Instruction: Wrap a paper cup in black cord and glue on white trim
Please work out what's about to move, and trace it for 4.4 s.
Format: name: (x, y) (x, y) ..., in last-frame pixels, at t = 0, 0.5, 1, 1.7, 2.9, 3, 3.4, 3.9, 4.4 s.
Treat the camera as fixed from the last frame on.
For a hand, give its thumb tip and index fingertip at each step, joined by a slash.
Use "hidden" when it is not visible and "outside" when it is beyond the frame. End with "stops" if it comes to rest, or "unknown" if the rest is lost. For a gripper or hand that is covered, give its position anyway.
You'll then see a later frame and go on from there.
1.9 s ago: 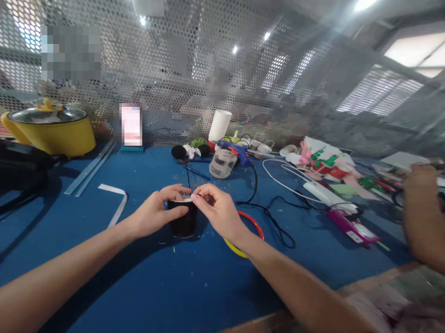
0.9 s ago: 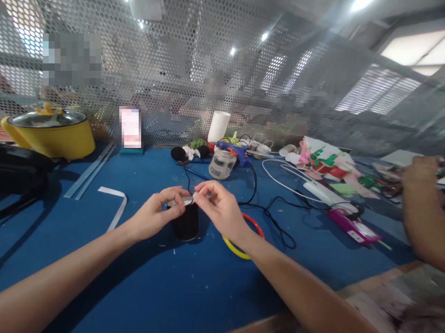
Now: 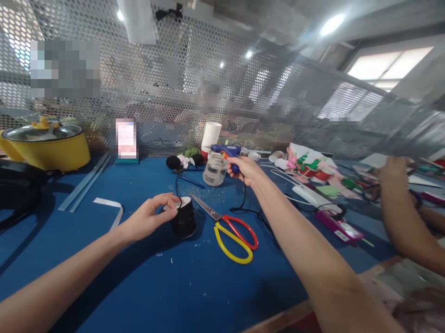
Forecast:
paper cup wrapped in black cord: (183, 218) (182, 212) stops
blue hot glue gun: (229, 153) (222, 179) (210, 205) (208, 206) (210, 202) (212, 200) (211, 200) (213, 195) (209, 203)
left hand: (180, 208)/(173, 214) (176, 205)/(171, 209) stops
right hand: (226, 159)/(228, 161) (215, 192)/(215, 199) (203, 214)/(208, 222) (202, 215)/(206, 221) (204, 213)/(211, 221) (204, 212)/(212, 220) (205, 211)/(211, 220) (205, 208)/(216, 219) (203, 214)/(208, 222)

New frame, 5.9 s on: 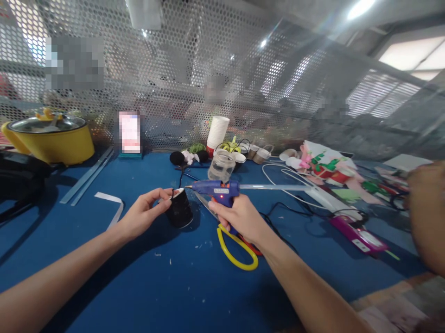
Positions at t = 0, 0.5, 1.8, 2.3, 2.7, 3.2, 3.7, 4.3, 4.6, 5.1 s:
paper cup wrapped in black cord: (179, 209) (178, 210) (181, 215) (182, 226) (180, 225) (179, 226) (178, 226) (174, 227) (177, 225) (175, 222)
blue hot glue gun: (218, 191) (233, 148) (230, 156) stops
black cord strand: (180, 179) (177, 179) (188, 179) (193, 184) (191, 186) (188, 189) (185, 189) (187, 190) (186, 189) (181, 188)
left hand: (175, 199)/(168, 206) (174, 200)/(168, 207) (175, 202)/(172, 210) (178, 208)/(172, 216) (176, 207)/(171, 215) (175, 208)/(172, 214) (173, 211)/(170, 215) (183, 214)/(182, 216) (182, 213)/(180, 213) (178, 209)/(172, 214)
right hand: (210, 203)/(220, 217) (225, 147)/(230, 155) (189, 185)/(190, 193) (197, 198)/(205, 207) (195, 200)/(205, 208) (194, 202)/(201, 210) (189, 202)/(194, 209) (187, 205)/(191, 212) (188, 203)/(191, 210) (187, 202)/(188, 205)

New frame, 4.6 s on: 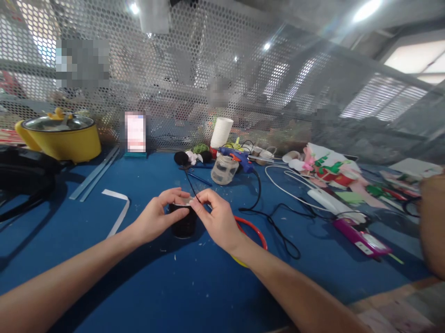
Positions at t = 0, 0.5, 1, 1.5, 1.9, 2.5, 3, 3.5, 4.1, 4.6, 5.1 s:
paper cup wrapped in black cord: (183, 221) (181, 218) (185, 214) (186, 215) (185, 217) (185, 217) (185, 216) (186, 216) (187, 216) (186, 214) (187, 209)
blue hot glue gun: (236, 155) (236, 155) (236, 155) (236, 155) (236, 155) (236, 155) (236, 155) (236, 155) (237, 155) (237, 171) (220, 206)
black cord strand: (192, 187) (187, 186) (187, 183) (186, 182) (181, 184) (180, 184) (179, 180) stops
left hand: (188, 209)/(185, 210) (184, 205)/(178, 210) (181, 202)/(176, 206) (182, 204)/(177, 209) (182, 205)/(177, 209) (183, 207)/(178, 212) (184, 206)/(178, 212) (183, 206)/(178, 213) (184, 207)/(178, 212) (183, 203)/(176, 208) (181, 198)/(175, 204)
right hand: (193, 200)/(197, 207) (193, 199)/(194, 202) (213, 185)/(205, 182) (216, 163)/(212, 163) (226, 158)/(220, 159) (175, 166)/(169, 166) (202, 173)/(196, 171) (185, 167)/(192, 178) (236, 157)/(239, 162) (233, 188)/(227, 185) (213, 216)/(217, 225)

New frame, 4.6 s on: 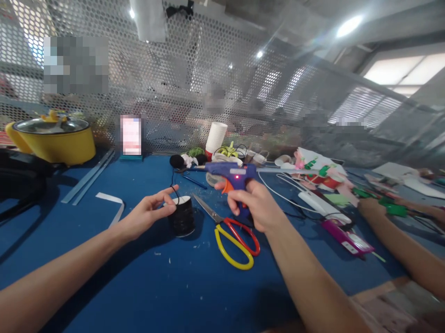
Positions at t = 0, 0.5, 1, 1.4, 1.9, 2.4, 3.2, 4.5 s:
blue hot glue gun: (230, 175) (215, 209) (214, 210) (217, 207) (215, 208) (217, 206) (217, 201) (217, 200)
right hand: (227, 191)/(221, 188) (207, 219)/(212, 227) (206, 219)/(207, 221) (208, 217)/(211, 223) (206, 218)/(214, 231) (208, 215)/(215, 226) (208, 211)/(215, 222) (209, 210)/(216, 223)

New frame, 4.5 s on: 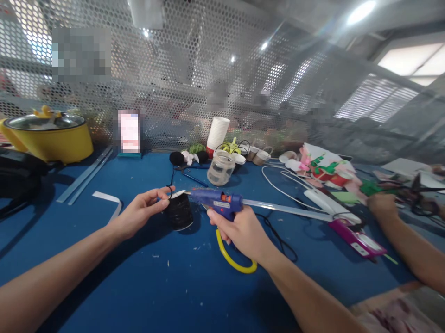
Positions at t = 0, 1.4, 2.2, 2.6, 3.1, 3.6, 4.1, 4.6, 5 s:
blue hot glue gun: (218, 201) (224, 189) (233, 157) stops
black cord strand: (172, 179) (171, 179) (168, 179) (172, 187) (173, 186) (182, 182) (191, 182) (189, 184) (187, 184)
right hand: (209, 211)/(216, 224) (217, 201)/(225, 206) (243, 142)/(248, 158) (167, 181)/(180, 203) (174, 176)/(177, 197) (184, 188)/(184, 194) (194, 194)/(198, 200) (192, 193)/(197, 198) (189, 193)/(195, 195)

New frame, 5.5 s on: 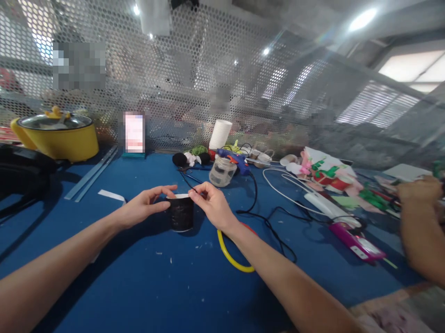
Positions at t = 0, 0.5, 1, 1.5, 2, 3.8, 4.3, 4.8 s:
blue hot glue gun: (234, 157) (234, 157) (234, 157) (234, 157) (233, 158) (214, 212) (216, 209) (219, 205)
black cord strand: (188, 183) (183, 185) (180, 186) (175, 182) (173, 180) stops
left hand: (173, 203)/(174, 200) (183, 211)/(178, 211) (180, 208)/(176, 213) (183, 209)/(177, 211) (180, 208)/(174, 210) (177, 202)/(171, 206) stops
right hand: (190, 192)/(194, 196) (185, 198)/(189, 202) (182, 202)/(187, 206) (230, 160)/(226, 166) (233, 153)/(235, 160) (207, 222)/(207, 227) (208, 220)/(212, 230) (209, 217)/(217, 230)

